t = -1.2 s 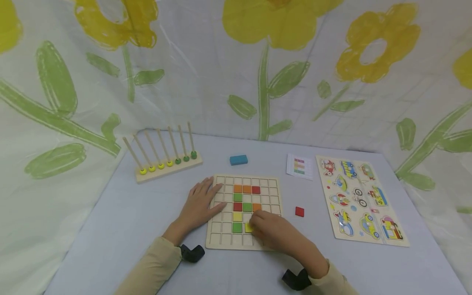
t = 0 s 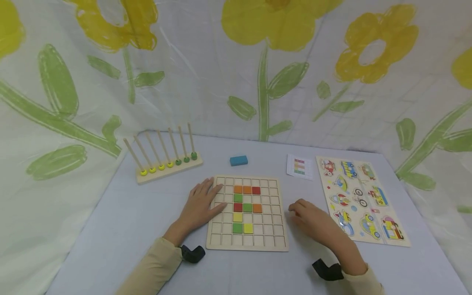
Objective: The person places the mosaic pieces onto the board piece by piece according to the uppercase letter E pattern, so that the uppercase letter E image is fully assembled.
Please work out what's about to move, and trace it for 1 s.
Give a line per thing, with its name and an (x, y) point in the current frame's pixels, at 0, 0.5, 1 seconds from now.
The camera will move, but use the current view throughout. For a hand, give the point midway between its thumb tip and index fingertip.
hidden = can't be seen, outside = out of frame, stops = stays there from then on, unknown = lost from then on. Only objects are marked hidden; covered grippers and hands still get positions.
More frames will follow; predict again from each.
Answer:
right hand: (286, 217) (298, 214) (289, 216)

